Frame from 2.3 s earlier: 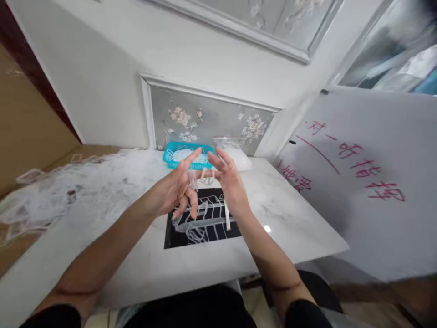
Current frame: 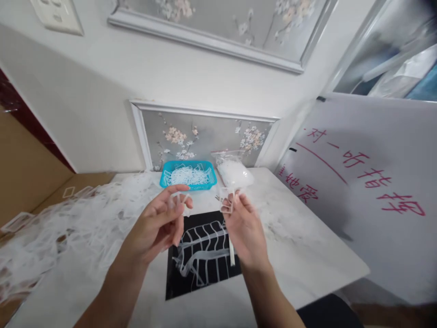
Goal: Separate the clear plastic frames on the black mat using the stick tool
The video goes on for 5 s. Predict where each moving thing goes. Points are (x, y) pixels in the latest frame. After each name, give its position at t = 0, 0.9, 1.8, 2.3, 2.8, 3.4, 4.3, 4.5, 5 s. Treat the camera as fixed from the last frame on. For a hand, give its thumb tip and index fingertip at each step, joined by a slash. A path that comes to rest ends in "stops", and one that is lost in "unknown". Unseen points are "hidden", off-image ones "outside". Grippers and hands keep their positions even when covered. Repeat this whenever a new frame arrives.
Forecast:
bunch of clear plastic frames: (179, 200) (198, 179) (195, 180) (199, 180) (204, 176) (201, 176) (199, 180) stops
left hand: (186, 202)/(187, 190) (201, 185)/(186, 167) (196, 183)/(182, 160) (197, 184)/(200, 175) (194, 182)/(195, 178) (196, 184)/(198, 185) (189, 184)/(192, 188) (189, 182)/(191, 185) (191, 180)/(193, 185)
right hand: (234, 197)/(235, 197) (206, 178)/(202, 178) (203, 177)/(203, 174) (199, 182)/(204, 173) (202, 180)/(210, 171) (199, 182)/(205, 173) (195, 186)/(201, 176) stops

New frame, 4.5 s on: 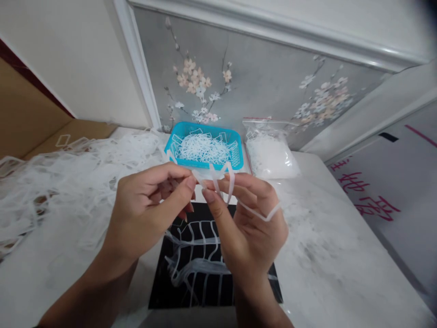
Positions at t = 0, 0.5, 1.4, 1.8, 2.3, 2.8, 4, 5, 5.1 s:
bunch of clear plastic frames: (217, 179) (215, 178) (212, 185) (205, 184) (210, 177) (205, 183) (223, 179) (218, 172) (218, 172)
left hand: (194, 179)/(198, 187) (198, 180)/(200, 188) (172, 156)/(194, 171) (126, 144)/(199, 134) unknown
right hand: (208, 196)/(228, 179) (209, 193)/(221, 177) (219, 181)/(226, 161) (239, 174)/(239, 162) (202, 190)/(206, 184) (225, 178)/(217, 183) (195, 187)/(195, 200) (203, 184)/(197, 173) (203, 184)/(198, 174)

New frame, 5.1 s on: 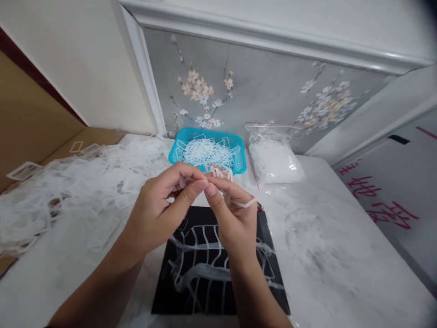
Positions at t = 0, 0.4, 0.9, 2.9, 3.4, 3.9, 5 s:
bunch of clear plastic frames: (220, 176) (220, 180) (243, 183) (208, 182) (206, 190) (199, 209) (213, 196)
left hand: (205, 183)/(203, 185) (201, 179)/(192, 189) (184, 168)/(181, 179) (212, 207)/(212, 202) unknown
right hand: (205, 187)/(200, 177) (203, 190)/(200, 185) (247, 194)/(239, 196) unknown

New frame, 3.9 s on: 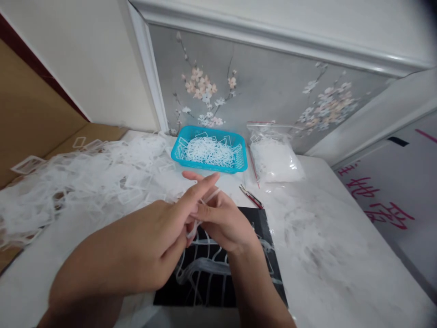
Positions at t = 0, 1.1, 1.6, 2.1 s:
bunch of clear plastic frames: (203, 202) (218, 189) (213, 194) (238, 160)
left hand: (186, 227)/(214, 177) (192, 177)/(212, 153) (154, 169)/(208, 160) unknown
right hand: (187, 201)/(185, 173) (265, 162)/(222, 155) (260, 161)/(227, 163) (222, 147)/(220, 147)

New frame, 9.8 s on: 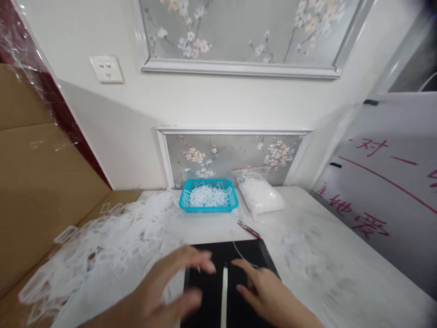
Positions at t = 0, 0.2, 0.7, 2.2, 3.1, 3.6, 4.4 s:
white stick tool: (224, 296) (224, 313) outside (220, 279) (249, 281) (237, 278) (231, 327)
strip of joined clear plastic frames: hidden hidden hidden (188, 279) (221, 284) (223, 282) (223, 281)
left hand: (194, 279)/(204, 258) (194, 258)/(199, 243) (247, 232)/(245, 236) (178, 272)/(177, 276) (201, 292)/(210, 292) (203, 307)/(214, 302) (207, 308)/(211, 305)
right hand: (243, 285)/(232, 262) (232, 285)/(221, 279) (232, 309)/(223, 318) (196, 275)/(203, 275) (226, 273)/(228, 280) (219, 289)/(219, 295) (219, 305)/(211, 305)

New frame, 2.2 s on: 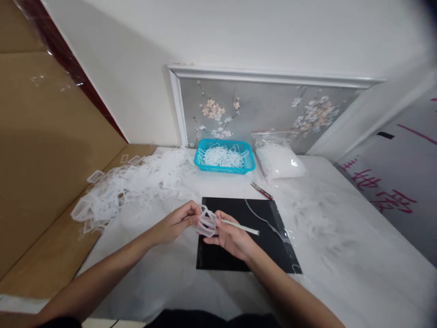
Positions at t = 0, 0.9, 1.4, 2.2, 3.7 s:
white stick tool: (238, 226) (263, 231) (249, 227) (241, 258) (259, 228)
strip of joined clear plastic frames: (207, 222) (234, 229) stops
left hand: (199, 216)/(197, 219) (216, 232)/(223, 233) (217, 242)/(226, 240) (219, 243)/(222, 241) (228, 253)/(235, 241)
right hand: (215, 220)/(220, 221) (241, 222)/(240, 227) (232, 232)/(231, 236) (230, 243)/(224, 242) (241, 233)/(236, 233)

